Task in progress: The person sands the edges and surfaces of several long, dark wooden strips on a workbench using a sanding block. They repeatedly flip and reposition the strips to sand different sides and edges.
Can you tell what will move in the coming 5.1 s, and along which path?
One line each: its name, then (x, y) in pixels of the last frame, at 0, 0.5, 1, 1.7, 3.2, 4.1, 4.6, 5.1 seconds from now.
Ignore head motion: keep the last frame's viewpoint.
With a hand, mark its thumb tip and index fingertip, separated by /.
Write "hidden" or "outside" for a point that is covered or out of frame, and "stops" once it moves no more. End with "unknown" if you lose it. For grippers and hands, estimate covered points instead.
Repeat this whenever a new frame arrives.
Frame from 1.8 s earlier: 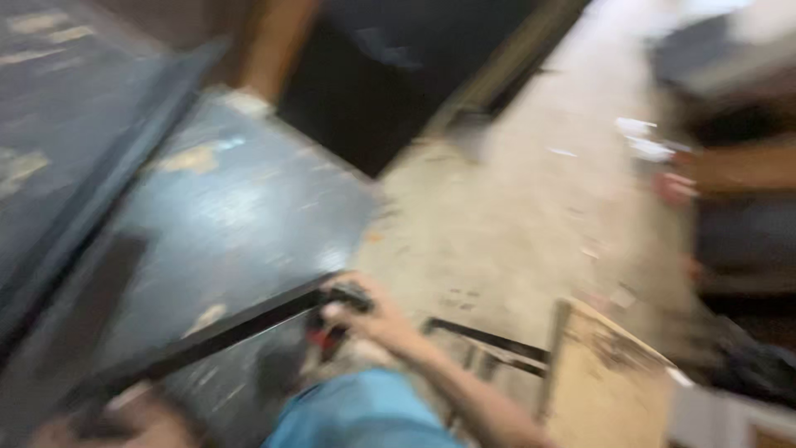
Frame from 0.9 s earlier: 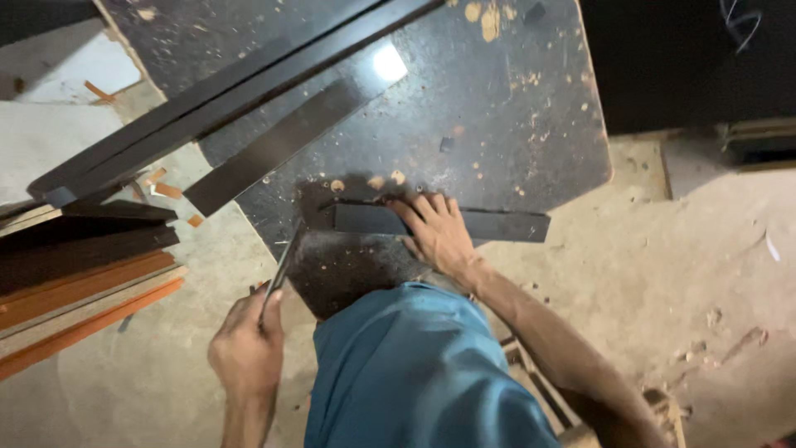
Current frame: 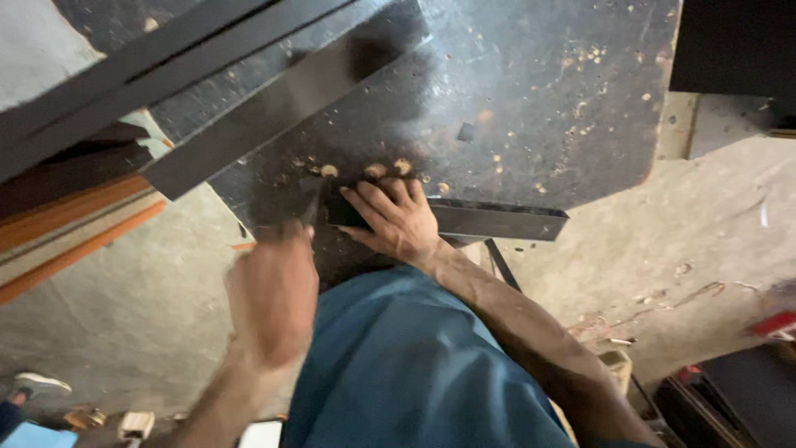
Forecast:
short dark wooden strip: (448, 219) (459, 241) (514, 172) (521, 135) (512, 140) (509, 139) (518, 135) (521, 145)
slotted metal blade with red tip: (306, 218) (446, 213) (616, 316) (496, 266) outside (664, 34) (540, 202) (525, 236)
left hand: (307, 221)/(299, 236) (398, 277)/(397, 242) (497, 166)/(531, 168) (472, 216)/(461, 169) (456, 259)/(463, 208) (456, 264)/(457, 214) (451, 259)/(458, 210) (432, 234)/(437, 214)
right hand: (341, 226)/(341, 185) (491, 226)/(462, 176) (608, 282)/(677, 262) (477, 212)/(516, 194) outside/(709, 5) (584, 102)/(592, 86) (478, 228)/(485, 221) (492, 269)/(496, 270)

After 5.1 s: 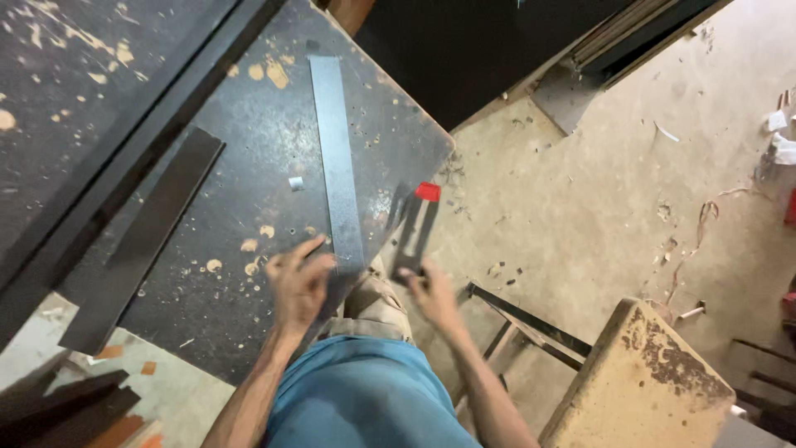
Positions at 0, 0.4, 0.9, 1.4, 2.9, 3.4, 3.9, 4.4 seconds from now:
slotted metal blade with red tip: (417, 231) (474, 279) (446, 258) (387, 264) (379, 74) (392, 178) (417, 232) (458, 270)
left hand: (325, 263)/(321, 247) (366, 180)/(314, 143) (331, 179)/(335, 148) (350, 239)/(321, 215) (363, 252)/(323, 227) (359, 269)/(330, 223) (334, 241)/(324, 216) (370, 231)/(321, 201)
right hand: (411, 272)/(419, 273) (498, 252)/(500, 248) (428, 260)/(443, 233) (350, 232)/(376, 204) (367, 124)/(370, 125) (359, 218)/(370, 213) (412, 262)/(414, 255) (466, 232)/(466, 221)

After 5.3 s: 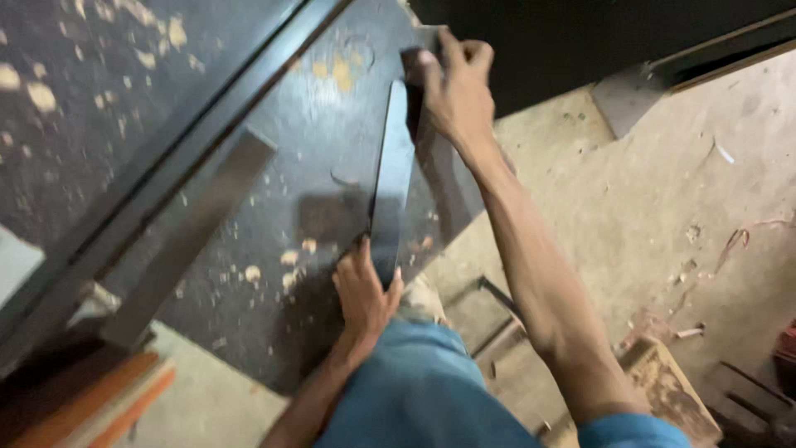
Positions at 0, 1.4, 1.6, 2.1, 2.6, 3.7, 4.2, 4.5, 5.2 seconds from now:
short dark wooden strip: (392, 187) (395, 142) (398, 140) (403, 145) (397, 163) (405, 153) (402, 150) (408, 147) (327, 185)
slotted metal blade with red tip: (435, 81) (426, 281) (422, 280) (431, 191) (447, 130) (448, 236) (461, 99) (477, 48) (532, 144)
left hand: (398, 269)/(364, 236) (388, 249)/(350, 214) (389, 256)/(361, 221) (400, 260)/(367, 230) (399, 269)/(365, 236) (324, 191)/(290, 173) (402, 226)/(367, 195) (402, 225)/(369, 191) (382, 213)/(369, 179)
right hand: (432, 82)/(448, 55) (400, 259)/(424, 235) (389, 261)/(419, 235) (392, 157)/(425, 134) (416, 71)/(449, 49) (404, 212)/(437, 172) (414, 72)/(451, 48) (465, 17)/outside (512, 180)/(507, 180)

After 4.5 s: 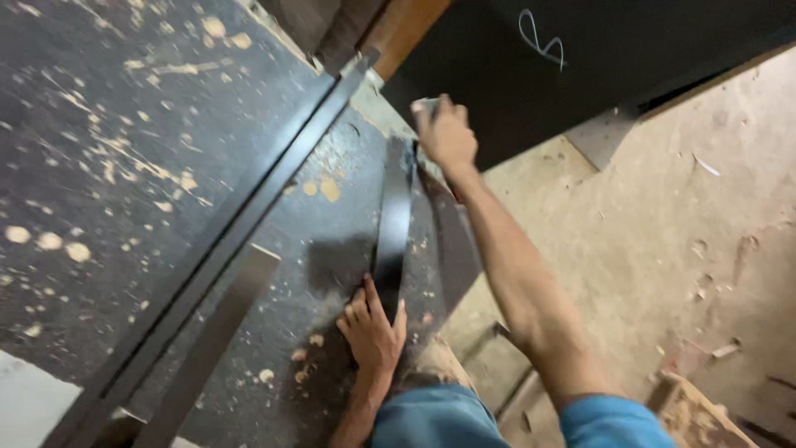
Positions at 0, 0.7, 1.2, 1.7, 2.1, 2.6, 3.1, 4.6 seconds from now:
short dark wooden strip: (394, 230) (325, 277) (391, 229) (389, 242) (390, 239) (390, 239) (390, 248) (370, 302)
slotted metal blade with red tip: (442, 139) (504, 215) (488, 198) (434, 118) (437, 232) (440, 307) (497, 358) (532, 295)
left hand: (400, 301)/(364, 274) (378, 294)/(362, 268) (406, 305)/(383, 273) (406, 347)/(381, 294) (408, 348)/(379, 295) (392, 351)/(388, 320) (414, 319)/(372, 293) (338, 311)/(366, 277)
right hand: (427, 118)/(455, 98) (492, 249)/(489, 247) (444, 224)/(442, 218) (415, 171)/(425, 162) (405, 254)/(412, 245) (432, 343)/(440, 339) (479, 338)/(498, 307) (537, 270)/(535, 260)

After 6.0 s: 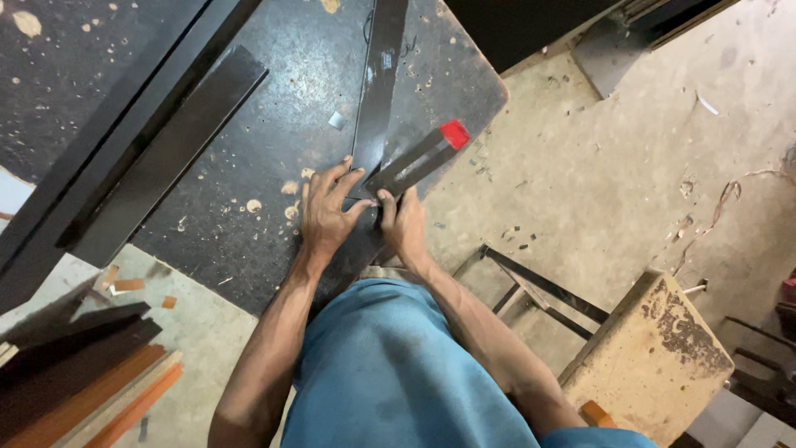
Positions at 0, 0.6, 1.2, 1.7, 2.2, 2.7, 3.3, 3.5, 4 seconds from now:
short dark wooden strip: (377, 90) (386, 73) (314, 72) (437, 100) (397, 142) (373, 121) (376, 122) (369, 88) outside
slotted metal blade with red tip: (418, 162) (508, 189) (412, 98) (431, 155) (439, 174) (407, 203) (424, 94) (463, 138) (420, 196)
left hand: (371, 207)/(360, 171) (359, 142)/(358, 125) (292, 204)/(279, 180) (335, 214)/(349, 187) (402, 208)/(362, 169) (393, 214)/(361, 184) (403, 200)/(356, 169) (392, 172)/(354, 136) (86, 20)/outside
right hand: (395, 190)/(405, 182) (520, 187)/(529, 178) (392, 63)/(395, 51) (457, 83)/(450, 85) (428, 148)/(442, 123) (397, 226)/(401, 183) (421, 70)/(438, 35) (443, 102)/(466, 63) (414, 195)/(413, 153)

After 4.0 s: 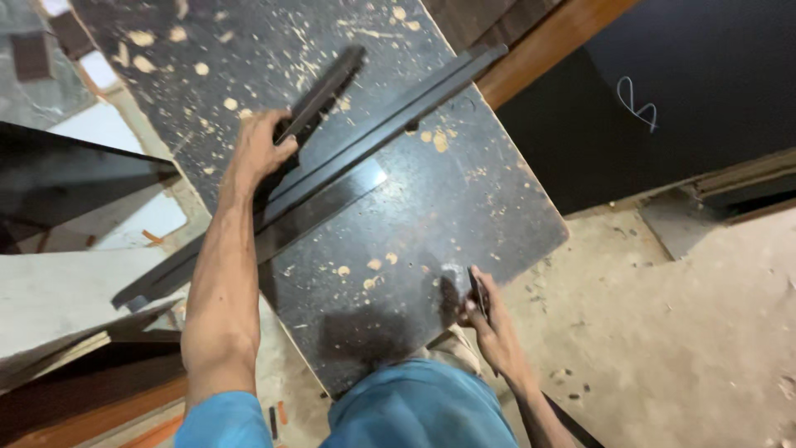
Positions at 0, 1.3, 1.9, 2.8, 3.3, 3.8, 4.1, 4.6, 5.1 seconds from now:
short dark wooden strip: (305, 112) (276, 118) (276, 118) (276, 118) (276, 118) (276, 118) (276, 118) (276, 118) hidden
short dark wooden strip: (311, 214) (236, 137) (250, 114) (250, 114) (250, 114) (250, 114) (250, 114) (250, 114) hidden
long dark wooden strip: (317, 184) (317, 184) (328, 202) (337, 295) (349, 289) (375, 264) (378, 266) (367, 283) (411, 261)
slotted metal blade with red tip: (481, 305) (464, 320) (476, 336) (488, 356) (580, 263) (557, 242) (542, 233) (628, 248) (393, 285)
left hand: (292, 137)/(286, 112) (294, 129)/(278, 90) (361, 213)/(334, 178) (458, 303)/(454, 294) (523, 251)/(526, 232) (510, 237)/(508, 234) (511, 232)/(505, 231) (473, 278)/(467, 237) (407, 331)/(374, 306)
right hand: (476, 303)/(483, 267) (458, 321)/(458, 290) (463, 316)/(468, 286) (515, 367)/(506, 350) (592, 282)/(583, 262) (567, 244)/(564, 241) (556, 232)/(563, 238) (617, 256)/(628, 234) (431, 272)/(423, 266)

